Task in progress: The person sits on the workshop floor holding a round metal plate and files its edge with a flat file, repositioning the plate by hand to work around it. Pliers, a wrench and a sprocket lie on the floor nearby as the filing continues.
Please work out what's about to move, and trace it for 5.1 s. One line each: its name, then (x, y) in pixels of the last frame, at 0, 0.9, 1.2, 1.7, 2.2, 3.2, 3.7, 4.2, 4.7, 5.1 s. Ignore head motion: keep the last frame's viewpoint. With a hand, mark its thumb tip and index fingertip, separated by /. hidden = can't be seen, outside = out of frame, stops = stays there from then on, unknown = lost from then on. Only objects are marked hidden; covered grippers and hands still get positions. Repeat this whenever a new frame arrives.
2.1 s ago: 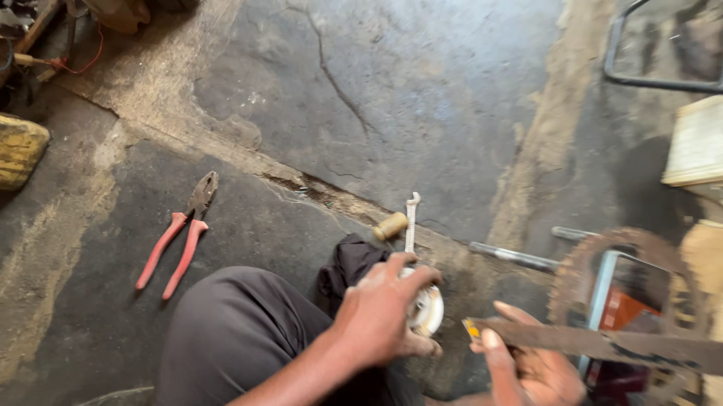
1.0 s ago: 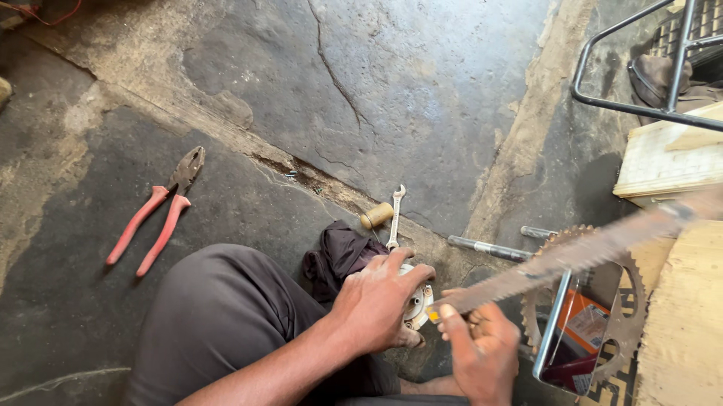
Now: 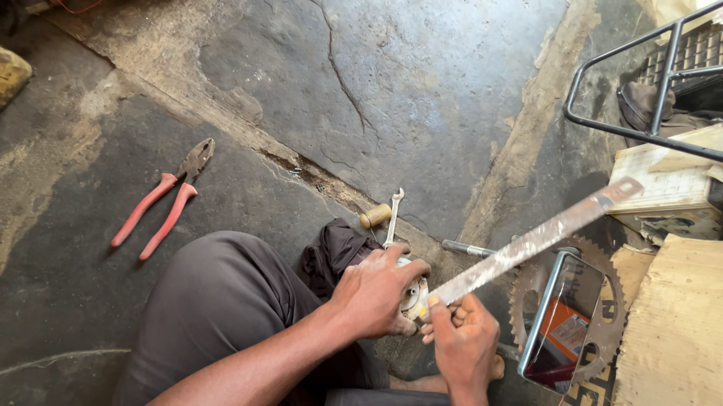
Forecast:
long rusty saw blade (flat file): (529, 246) (536, 239) (536, 235) (484, 208) (473, 229) (512, 231) (564, 232) (542, 366) (534, 330) (525, 370)
round metal plate: (408, 292) (407, 288) (406, 288) (410, 297) (408, 303) (401, 293) (402, 296) (378, 309) (385, 302) (388, 321)
left hand: (409, 334)/(424, 269) (406, 331)/(423, 264) (404, 333)/(425, 267) (418, 341)/(428, 272) (421, 358)/(426, 277) (419, 352)/(418, 268) (417, 357)/(417, 270) (388, 364)/(395, 281) (405, 360)/(406, 272) (383, 327)/(408, 282)
right hand: (435, 300)/(436, 308) (440, 292)/(435, 306) (440, 293)/(440, 309) (434, 292)/(443, 313) (434, 300)/(444, 324) (431, 302)/(430, 319) (435, 303)/(436, 318) (476, 358)/(455, 373) (455, 361)/(458, 351) (442, 396)/(444, 385)

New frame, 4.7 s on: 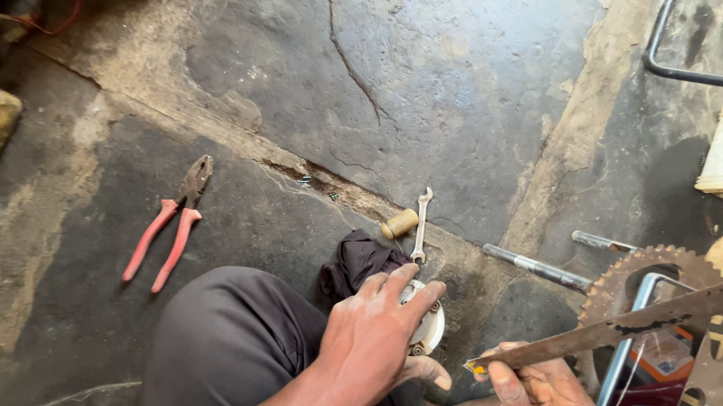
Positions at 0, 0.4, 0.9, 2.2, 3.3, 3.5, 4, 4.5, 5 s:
long rusty saw blade (flat file): (604, 333) (593, 376) (606, 249) (575, 217) (603, 275) (607, 284) (645, 237) (631, 234) (636, 284)
round metal plate: (418, 319) (424, 338) (431, 312) (415, 287) (401, 330) (415, 318) (430, 314) (433, 311) (438, 310)
left hand: (444, 388)/(440, 284) (418, 343)/(445, 294) (441, 376)/(451, 277) (429, 343)/(439, 257) (426, 383)/(420, 292) (426, 382)/(437, 286) (431, 360)/(449, 267) (434, 359)/(448, 267) (438, 351)/(446, 263)
right hand: (507, 367)/(509, 353) (493, 400)/(495, 388) (458, 322)/(471, 320) (445, 279)/(459, 281) unknown

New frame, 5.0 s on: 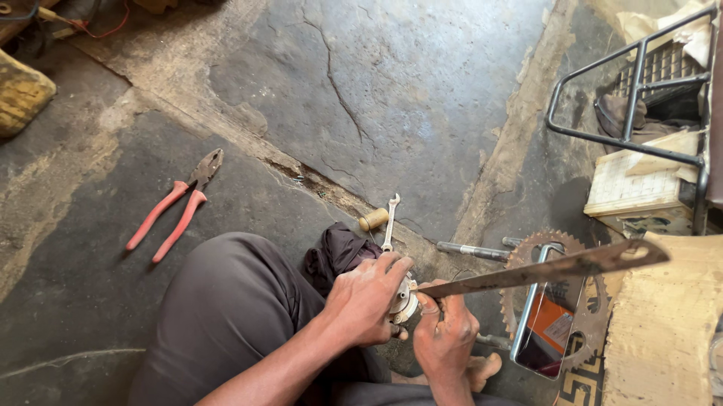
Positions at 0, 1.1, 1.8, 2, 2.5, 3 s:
long rusty saw blade (flat file): (540, 272) (483, 302) (531, 239) (503, 223) (450, 216) (397, 234)
round metal plate: (399, 299) (395, 284) (395, 285) (388, 271) stops
left hand: (398, 335)/(406, 259) (387, 304)/(401, 251) (396, 317)/(406, 251) (397, 315)/(397, 241) (387, 298)/(393, 241) (389, 308)/(399, 240)
right hand: (429, 297)/(431, 287) (418, 284)/(425, 282) (432, 280)/(437, 274) (431, 282)/(440, 269) (420, 279)/(430, 260) (401, 304)/(405, 288)

